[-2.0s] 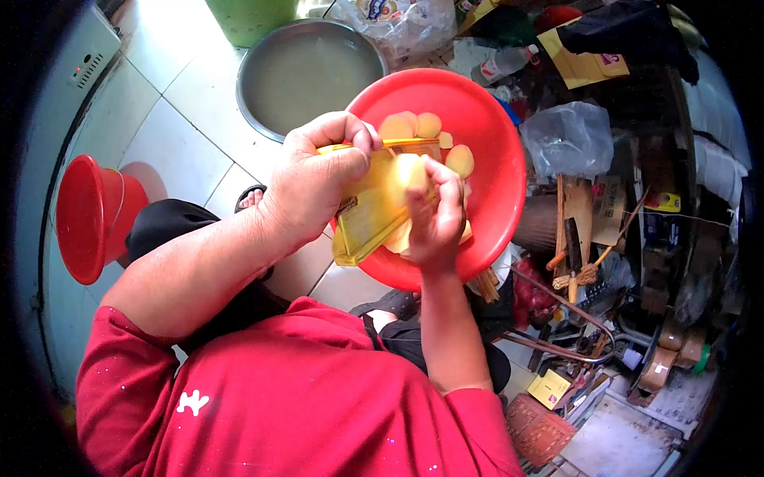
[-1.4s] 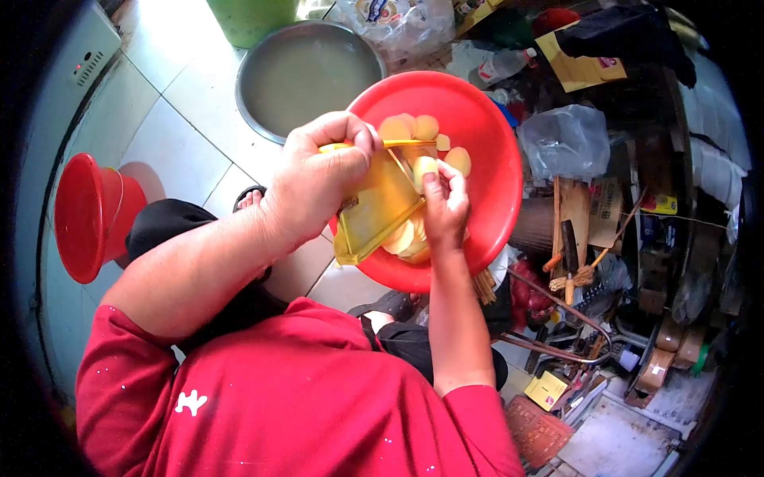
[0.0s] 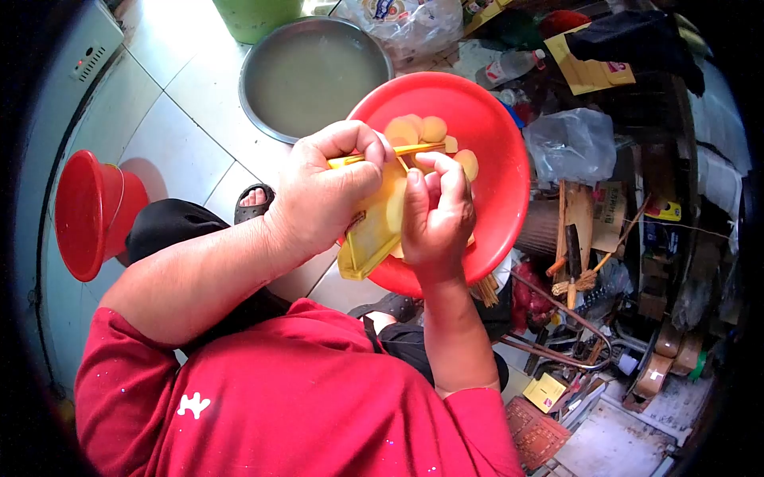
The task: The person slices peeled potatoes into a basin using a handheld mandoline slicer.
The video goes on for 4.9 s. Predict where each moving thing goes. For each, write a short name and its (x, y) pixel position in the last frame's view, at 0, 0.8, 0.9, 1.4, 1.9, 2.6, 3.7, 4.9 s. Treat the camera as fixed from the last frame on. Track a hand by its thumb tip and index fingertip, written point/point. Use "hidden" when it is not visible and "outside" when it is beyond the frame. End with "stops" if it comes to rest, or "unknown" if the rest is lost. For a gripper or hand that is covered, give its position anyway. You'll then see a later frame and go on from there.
yellow mandoline slicer: (376, 212) (376, 210) (379, 215) (387, 207) (389, 209) (390, 218) (401, 195) (393, 212)
peeled potato: (399, 205) (399, 200) (409, 186) (432, 176) (433, 175) hidden hidden hidden
peeled potato: hidden hidden hidden hidden hidden hidden (454, 129) (442, 181)
left hand: (376, 176)/(376, 169) (376, 169)/(374, 164) (377, 174)/(375, 169) (373, 171)/(375, 167) (378, 176)/(376, 169) (386, 186)/(386, 181) (378, 184)/(383, 172) (375, 171)/(380, 168)
right hand: (413, 176)/(422, 164) (415, 167)/(418, 153) (425, 158)/(429, 147) (445, 154)/(445, 147) (444, 155)/(446, 148) (438, 156)/(435, 145) (455, 127)/(455, 124) (446, 189)/(450, 173)

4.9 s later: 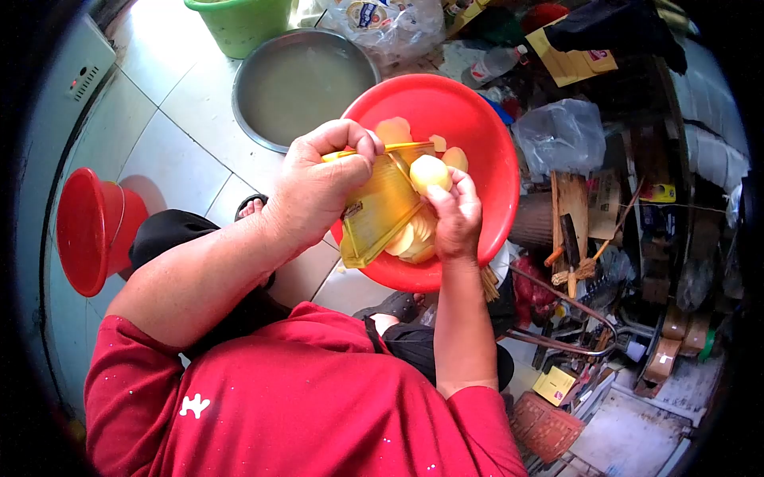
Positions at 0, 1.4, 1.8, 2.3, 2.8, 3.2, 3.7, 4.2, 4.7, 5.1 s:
peeled potato: (430, 175) (413, 181) (422, 178) (430, 176) (399, 189) (398, 185) (423, 177) (417, 175) (393, 189) (405, 179)
right hand: (434, 183)/(438, 168) (413, 189)/(427, 164) (423, 183)/(434, 162) (429, 177)/(440, 160) (404, 202)/(412, 169) (405, 195)/(414, 167) (425, 172)/(433, 168) (422, 177)/(427, 169) (398, 195)/(407, 185) (412, 182)/(419, 177)

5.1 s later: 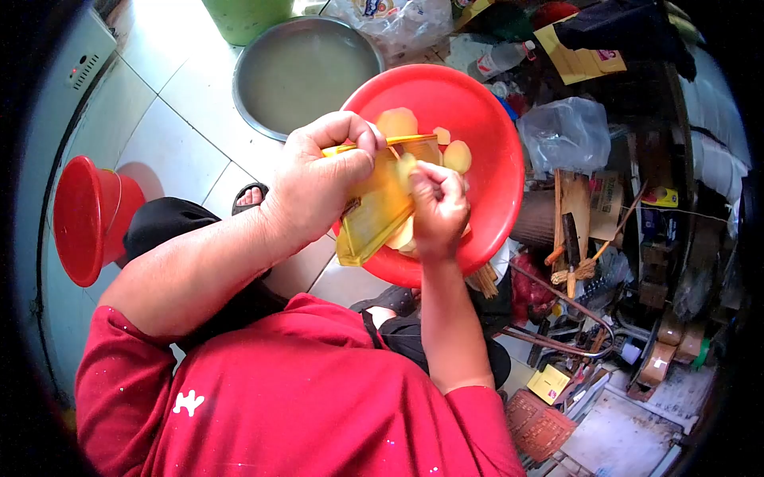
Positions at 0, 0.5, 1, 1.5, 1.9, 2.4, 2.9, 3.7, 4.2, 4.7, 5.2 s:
yellow mandoline slicer: (380, 197) (380, 195) (382, 197) (377, 201) (383, 207) (386, 196) (390, 200) (395, 212) (406, 193) (406, 182) (391, 144)
peeled potato: (407, 172) (418, 169) (425, 163) (407, 175) (423, 167) hidden hidden hidden hidden hidden hidden
peeled potato: (456, 156) (456, 156) (456, 156) (456, 156) (456, 156) (456, 156) (456, 156) (456, 156) (456, 156) (462, 157) (477, 210)
left hand: (366, 158)/(368, 158) (361, 161)/(364, 153) (368, 156)/(369, 154) (370, 164)/(374, 158) (369, 174)/(373, 168) (366, 162)/(370, 156) (364, 161)/(370, 154) (371, 180)/(373, 174) (365, 163)/(370, 156) (361, 145)/(366, 132) (311, 91)/(311, 72)
right hand: (414, 175)/(421, 170) (422, 169)/(427, 166) (435, 138)/(439, 141) (422, 146)/(425, 130) (432, 138)/(435, 133) (446, 158)/(443, 149) (420, 150)/(431, 140) (426, 131)/(420, 129) (478, 160)/(483, 155) (452, 161)/(471, 152) (492, 220)/(473, 202)

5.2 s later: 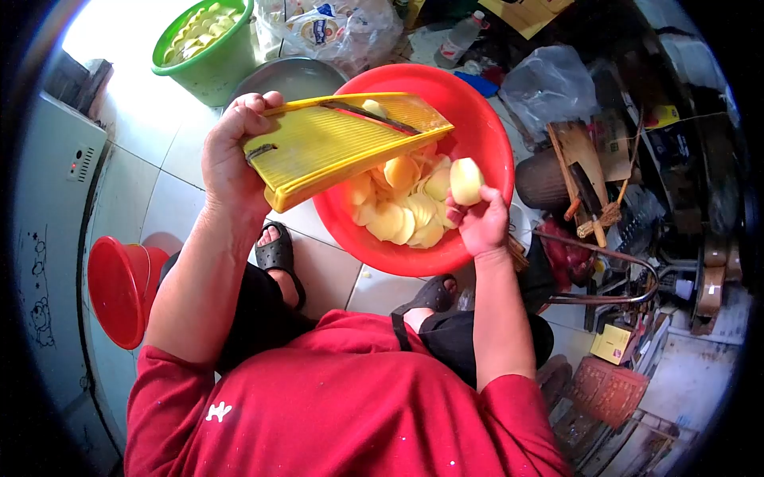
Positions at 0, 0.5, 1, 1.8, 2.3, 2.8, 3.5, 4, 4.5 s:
yellow mandoline slicer: (340, 141) (331, 150) (337, 179) (394, 212) (401, 202) (393, 196) (379, 200) (378, 201) (373, 204)
peeled potato: (466, 181) (395, 178) (470, 221) (486, 237) (449, 185) (450, 181) (435, 184) (440, 178) (412, 185)
left hand: (261, 121)/(256, 108) (249, 131)/(248, 116) (270, 140)/(275, 127) (353, 180)/(356, 177) (385, 160)/(390, 151) (377, 157)/(383, 147) (376, 150)/(377, 157) (367, 168)/(369, 164) (363, 169)/(365, 163)
right hand: (485, 187)/(462, 176) (388, 179)/(401, 164) (482, 225)/(476, 210) (499, 240)/(487, 228) (455, 180)/(453, 160) (449, 174)/(458, 165) (441, 182)/(443, 172) (445, 169)/(447, 167) (417, 184)/(425, 171)

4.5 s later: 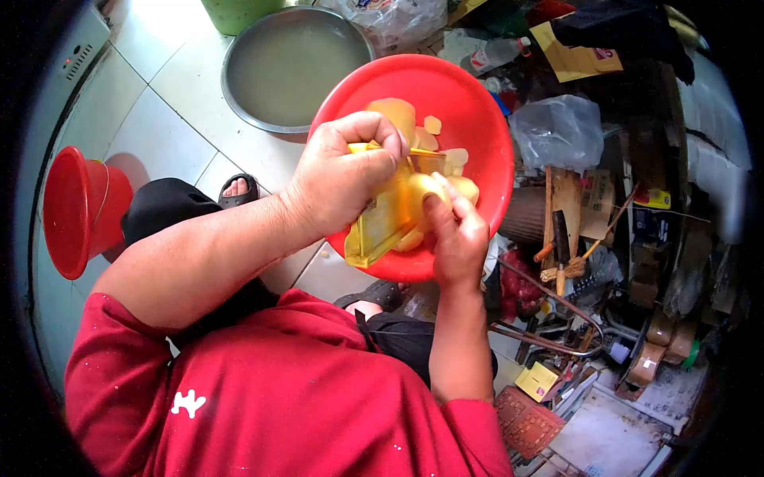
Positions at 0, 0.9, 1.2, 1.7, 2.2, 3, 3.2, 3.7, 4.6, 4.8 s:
yellow mandoline slicer: (387, 209) (395, 199) (403, 200) (403, 202) (407, 206) (412, 205) (409, 205) stops
peeled potato: (427, 197) (430, 194) (444, 184) (434, 185) (417, 188) (431, 189) (427, 189) (417, 189) (438, 189) (406, 190)
right hand: (428, 195)/(435, 181) (445, 197)/(444, 184) (453, 180)/(454, 176) (445, 183)/(446, 177) (430, 193)/(432, 184) (440, 183)/(443, 180) (437, 185)/(437, 182) (428, 190)/(430, 181) (444, 181)/(446, 181) (421, 192)/(427, 184)

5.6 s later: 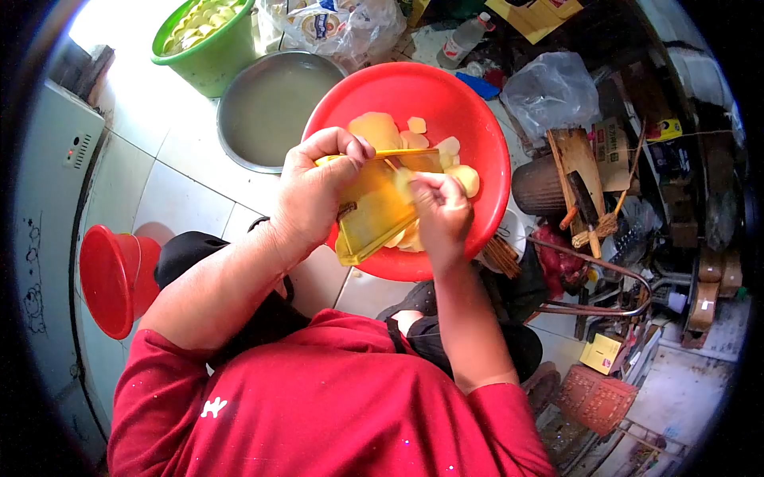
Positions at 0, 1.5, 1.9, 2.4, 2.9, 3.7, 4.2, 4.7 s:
yellow mandoline slicer: (378, 200) (379, 201) (374, 204) (393, 189) (405, 201) (396, 193) (403, 204) (384, 183)
peeled potato: (406, 184) (428, 181) (410, 187) (360, 236) hidden hidden hidden hidden
left hand: (352, 163)/(357, 162) (351, 169)/(353, 162) (351, 169)/(355, 161) (353, 173)/(359, 166) (342, 160)/(349, 154) (326, 148)/(329, 147) (349, 169)/(355, 160) (344, 160)/(345, 150)
right hand: (415, 182)/(421, 177) (437, 172)/(433, 175) (423, 181)/(419, 181) (354, 240)/(368, 229) (568, 316)/(568, 315) (563, 379)/(565, 376) (479, 197)/(477, 187) (467, 197)/(471, 164)

